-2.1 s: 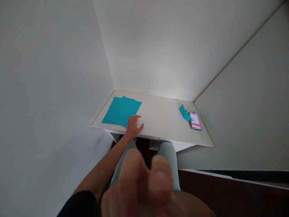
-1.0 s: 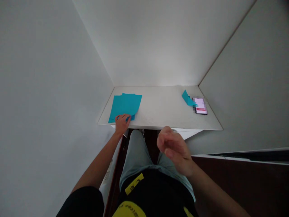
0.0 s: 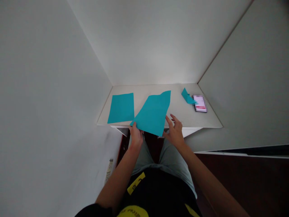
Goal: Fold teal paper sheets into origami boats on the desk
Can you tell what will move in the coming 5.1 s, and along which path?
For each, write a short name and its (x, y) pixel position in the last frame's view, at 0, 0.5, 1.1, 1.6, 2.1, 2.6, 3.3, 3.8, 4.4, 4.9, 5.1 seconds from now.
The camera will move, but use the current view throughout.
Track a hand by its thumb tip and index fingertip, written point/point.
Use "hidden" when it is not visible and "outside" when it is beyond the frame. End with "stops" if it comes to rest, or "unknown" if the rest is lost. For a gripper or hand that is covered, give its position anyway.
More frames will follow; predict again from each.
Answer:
teal paper sheet: (153, 114) (152, 117) (166, 99) (159, 110) (159, 111) (159, 117) stops
left hand: (134, 121)/(135, 120) (138, 128)/(137, 128) (151, 106)/(147, 99) (148, 106)/(145, 108) (147, 110)/(146, 110) (146, 110)/(145, 109) (146, 109)/(144, 107) (151, 114)/(149, 107) (155, 121)/(154, 110) (156, 121)/(152, 109) (157, 118)/(152, 109)
right hand: (163, 128)/(166, 116) (168, 124)/(161, 121) (177, 100)/(173, 97) (170, 110)/(170, 106) (170, 112)/(171, 109) (172, 112)/(170, 111) (166, 113)/(167, 107) (162, 117)/(163, 113) (151, 113)/(152, 107) (162, 114)/(164, 106) (164, 114)/(166, 106)

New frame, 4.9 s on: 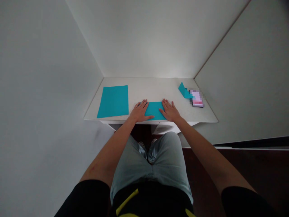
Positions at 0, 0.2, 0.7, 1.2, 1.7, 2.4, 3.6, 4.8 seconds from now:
left hand: (152, 116)/(148, 103) (153, 113)/(148, 103) (157, 113)/(154, 104) (159, 115)/(152, 100) (155, 111)/(155, 103) (154, 110)/(154, 102) (143, 104)/(140, 100) (155, 117)/(153, 109)
right hand: (159, 109)/(161, 101) (161, 109)/(163, 101) (160, 109)/(164, 99) (161, 112)/(161, 102) (159, 113)/(156, 111) (164, 120)/(162, 113) (156, 112)/(154, 107) (157, 111)/(154, 107)

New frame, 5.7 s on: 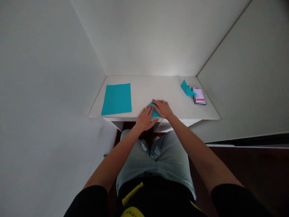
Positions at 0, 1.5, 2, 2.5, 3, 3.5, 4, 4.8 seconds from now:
left hand: (157, 119)/(153, 108) (157, 122)/(156, 112) (147, 119)/(149, 110) (145, 113)/(145, 112) (147, 111)/(142, 102) (144, 116)/(144, 111) (148, 115)/(149, 113) (148, 111)/(148, 104)
right hand: (153, 105)/(151, 102) (158, 113)/(156, 106) (164, 123)/(164, 110) (171, 112)/(171, 112) (158, 112)/(156, 105) (152, 117)/(149, 111) (150, 119)/(149, 111) (164, 117)/(163, 116)

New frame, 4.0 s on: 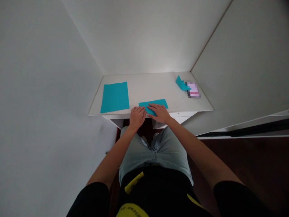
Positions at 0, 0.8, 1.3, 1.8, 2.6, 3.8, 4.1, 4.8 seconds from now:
left hand: (146, 111)/(147, 109) (145, 107)/(145, 101) (145, 108)/(145, 101) (141, 106)/(141, 101) (142, 109)/(145, 107) (143, 111)/(145, 109) (142, 107)/(140, 102) (144, 112)/(145, 112)
right hand: (147, 115)/(146, 107) (161, 112)/(159, 111) (162, 105)/(161, 104) (162, 105)/(161, 99) (164, 107)/(161, 107) (162, 111)/(163, 110) (163, 107)/(163, 103) (149, 108)/(147, 110)

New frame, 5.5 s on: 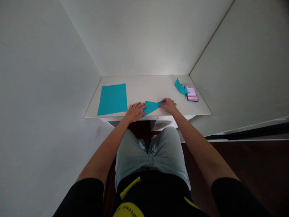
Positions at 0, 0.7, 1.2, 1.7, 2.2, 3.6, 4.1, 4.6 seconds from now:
teal paper sheet: (150, 107) (151, 107) (151, 107) (150, 108) (151, 110) (153, 109) (156, 110) (159, 111)
left hand: (145, 113)/(148, 107) (145, 112)/(147, 106) (144, 112)/(147, 106) (144, 115)/(145, 113) (145, 114)/(145, 114) (145, 116)/(144, 116) (146, 117)/(145, 117) (153, 123)/(151, 122)
right hand: (160, 105)/(162, 102) (160, 112)/(159, 104) (159, 111)/(158, 104) (158, 113)/(157, 107) (160, 112)/(159, 111) (159, 110)/(164, 97) (160, 110)/(171, 97) (154, 113)/(154, 112)

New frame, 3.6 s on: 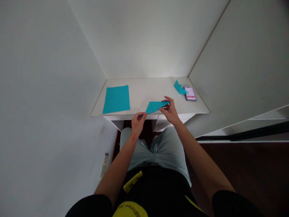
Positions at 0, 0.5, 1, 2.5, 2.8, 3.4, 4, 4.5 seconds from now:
left hand: (146, 113)/(145, 114) (148, 114)/(146, 115) (153, 120)/(151, 119) (144, 108)/(144, 107) (143, 104)/(147, 102) (154, 111)/(155, 104) (153, 110)/(154, 102) (155, 113)/(154, 101)
right hand: (159, 108)/(164, 96) (160, 108)/(170, 96) (155, 111)/(154, 110) (161, 107)/(160, 106) (162, 104)/(160, 103) (159, 108)/(158, 106) (155, 107)/(152, 103) (158, 110)/(156, 108)

